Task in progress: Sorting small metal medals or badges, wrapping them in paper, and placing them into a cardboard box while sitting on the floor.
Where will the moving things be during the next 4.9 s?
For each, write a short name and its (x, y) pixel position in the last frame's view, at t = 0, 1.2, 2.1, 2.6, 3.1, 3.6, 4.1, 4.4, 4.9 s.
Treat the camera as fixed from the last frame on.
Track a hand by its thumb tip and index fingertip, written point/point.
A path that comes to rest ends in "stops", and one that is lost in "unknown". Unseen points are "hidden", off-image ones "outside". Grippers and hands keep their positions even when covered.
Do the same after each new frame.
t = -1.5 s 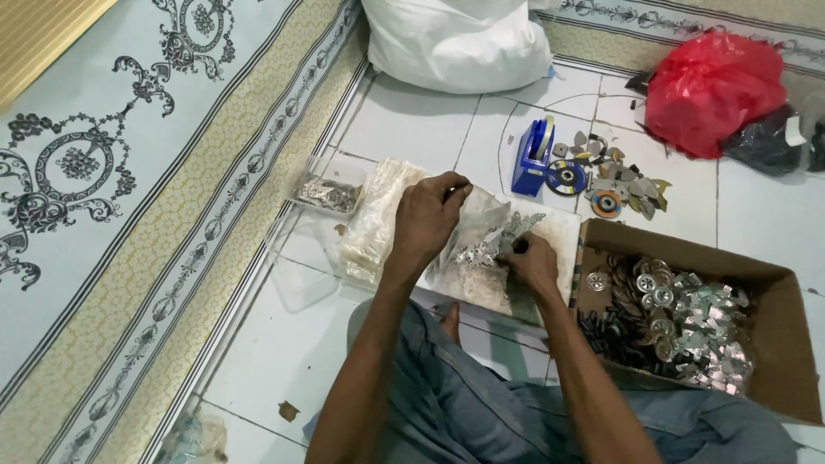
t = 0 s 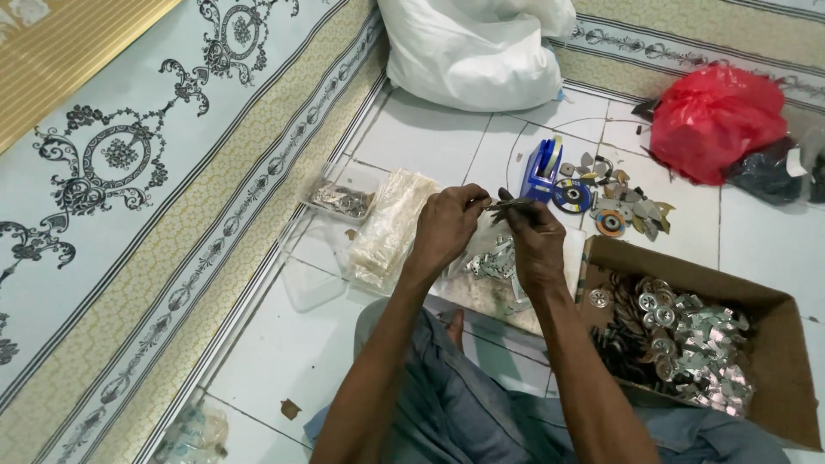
clear plastic bag: (482, 242) (480, 247) (473, 238) (476, 234) (480, 226) (481, 227) (486, 233) (486, 237) (491, 243)
bunch of flat metal pieces: hidden hidden hidden hidden hidden (523, 245) (544, 238) (567, 209) (504, 213)
left hand: (480, 207)/(491, 200) (495, 215)/(502, 213) (471, 203)/(478, 199) (474, 199)/(479, 195) (476, 188)/(480, 188) (480, 191)/(484, 191) (485, 194)/(488, 192) (485, 199)/(491, 196) (496, 205)/(503, 202)
right hand: (506, 211)/(515, 208) (518, 227)/(515, 212) (533, 251)/(531, 242) (494, 258)/(495, 245) (511, 252)/(507, 237) (525, 249)/(524, 238) (542, 233)/(549, 230) (576, 209)/(584, 208) (513, 233)/(499, 214)

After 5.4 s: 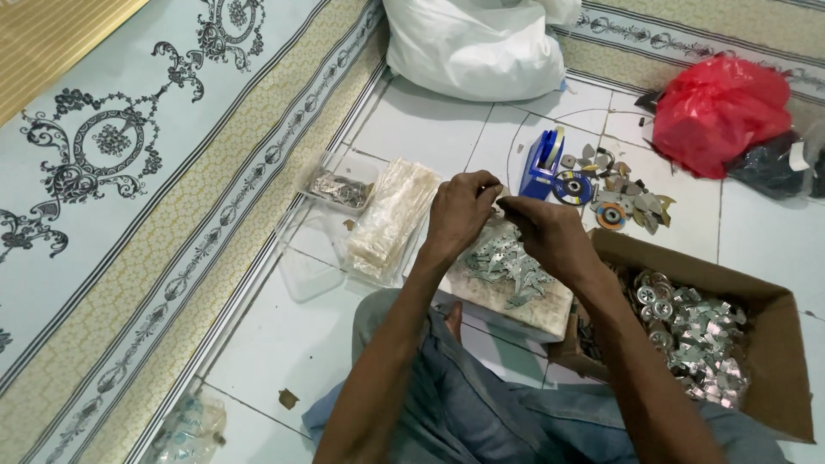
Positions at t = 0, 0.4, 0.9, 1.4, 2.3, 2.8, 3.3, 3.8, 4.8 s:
clear plastic bag: (490, 232) (485, 228) (485, 217) (496, 220) (489, 214) (490, 215) (491, 219) (492, 216) (496, 224)
bunch of flat metal pieces: hidden hidden hidden hidden (521, 260) (534, 252) (542, 229) (547, 225) (525, 193)
left hand: (495, 191)/(500, 189) (483, 186)/(489, 185) (472, 183)/(476, 182) (488, 191)/(490, 189) (482, 185)/(482, 186) (485, 189)/(487, 190) (487, 192)/(489, 192) (486, 189)/(488, 188) (491, 187)/(495, 188)
right hand: (516, 221)/(500, 206) (505, 216)/(496, 208) (534, 239)/(533, 221) (525, 277)/(528, 252) (533, 264)/(533, 251) (543, 255)/(543, 244) (561, 230)/(566, 226) (564, 229)/(572, 225) (544, 194)/(554, 188)

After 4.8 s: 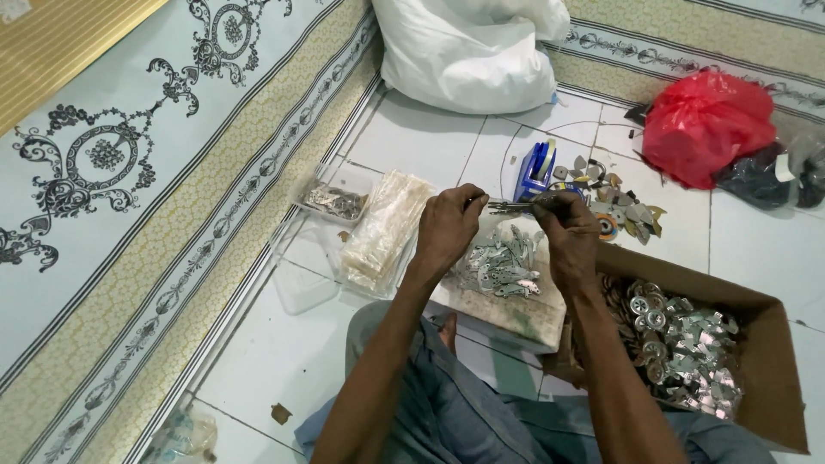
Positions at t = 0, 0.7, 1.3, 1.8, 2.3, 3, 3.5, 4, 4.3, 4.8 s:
clear plastic bag: (487, 237) (486, 237) (474, 226) (478, 232) (480, 235) (478, 235) (480, 235) (480, 240) (481, 238) (462, 228)
bunch of flat metal pieces: hidden hidden hidden hidden hidden (526, 265) (549, 198) (491, 212) hidden hidden
left hand: (481, 201)/(486, 202) (481, 204)/(484, 205) (463, 194)/(457, 200) (473, 203)/(469, 207) (477, 204)/(472, 209) (474, 206)/(471, 210) (474, 204)/(473, 207) (474, 209)/(479, 209) (476, 209)/(481, 209) (451, 199)/(453, 203)
right hand: (534, 207)/(544, 201) (508, 219)/(501, 211) (518, 225)/(525, 206) (516, 284)/(517, 265) (528, 278)/(523, 266) (533, 274)/(529, 260) (550, 198)/(563, 200) (486, 225)/(488, 216) (498, 220)/(491, 212) (490, 273)/(482, 242)

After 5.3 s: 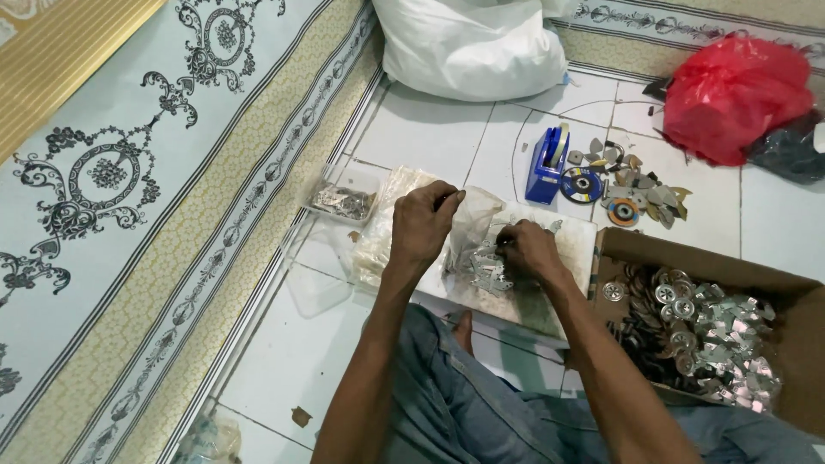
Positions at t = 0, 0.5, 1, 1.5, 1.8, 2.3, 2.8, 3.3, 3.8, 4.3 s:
bunch of flat metal pieces: hidden (528, 232) (521, 241) (507, 261) (503, 261) (514, 251) (560, 224) (489, 207) hidden hidden
left hand: (459, 197)/(460, 203) (463, 199)/(464, 204) (470, 198)/(471, 203) (469, 197)/(470, 202) (469, 198)/(469, 204) (472, 201)/(469, 206) (479, 206)/(479, 209) (476, 205)/(478, 206) (468, 200)/(468, 203) (464, 198)/(466, 205)
right hand: (506, 250)/(500, 240) (530, 238)/(527, 229) (533, 243)/(522, 234) (509, 271)/(499, 256) (510, 278)/(497, 248) (523, 266)/(512, 244) (568, 222)/(582, 212) (484, 218)/(487, 208) (496, 295)/(494, 267) (498, 276)/(497, 259)

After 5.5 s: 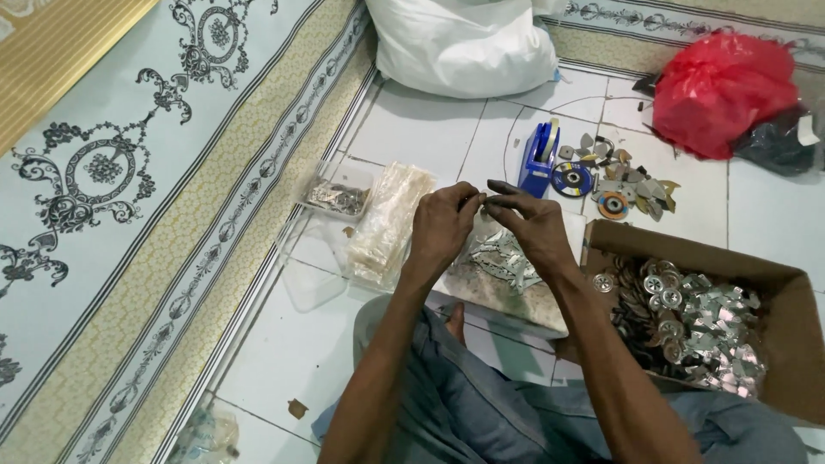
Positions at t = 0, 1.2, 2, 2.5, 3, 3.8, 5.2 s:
bunch of flat metal pieces: hidden hidden (522, 254) (534, 232) (503, 210) hidden hidden
right hand: (483, 212)/(485, 202) (546, 289)/(528, 259) (532, 265)/(529, 250) (546, 241)/(545, 230) (535, 204)/(513, 205) (497, 200)/(491, 183) (530, 248)/(530, 243)

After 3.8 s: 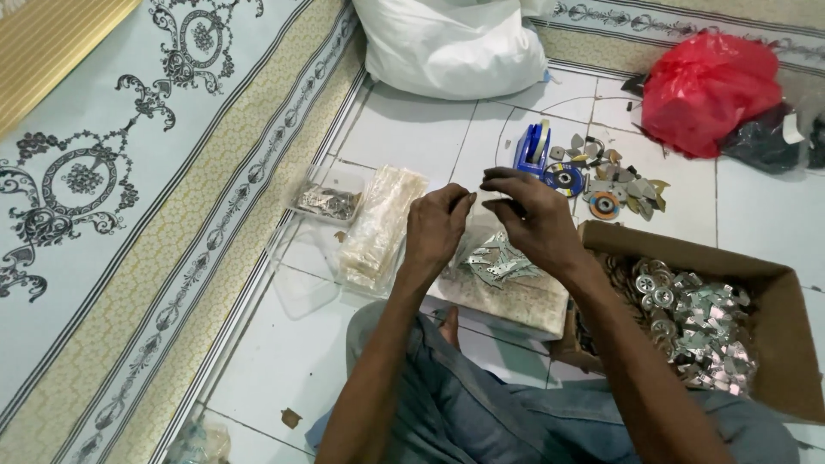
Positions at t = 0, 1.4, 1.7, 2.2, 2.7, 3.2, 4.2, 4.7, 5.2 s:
clear plastic bag: (474, 235) (470, 233) (474, 230) (472, 241) (475, 240) (474, 233) (475, 243) (484, 248) (479, 256)
bunch of flat metal pieces: hidden (518, 241) (540, 233) (499, 204) (485, 217) hidden hidden hidden hidden
bunch of flat metal pieces: hidden hidden hidden hidden hidden hidden (518, 239) (539, 223) (487, 231)
left hand: (470, 200)/(471, 206) (458, 200)/(461, 208) (464, 202)/(466, 208) (467, 208)/(469, 213) (472, 211)/(474, 213) (460, 212)/(461, 217) (459, 227)/(462, 233) (471, 228)/(472, 234) (471, 231)/(474, 236)
right hand: (486, 202)/(480, 186) (521, 249)/(521, 244) (543, 230)/(545, 228) (492, 213)/(496, 205) (489, 230)/(486, 222) (529, 222)/(523, 216) (516, 246)/(517, 239) (543, 220)/(550, 217) (484, 243)/(484, 239)

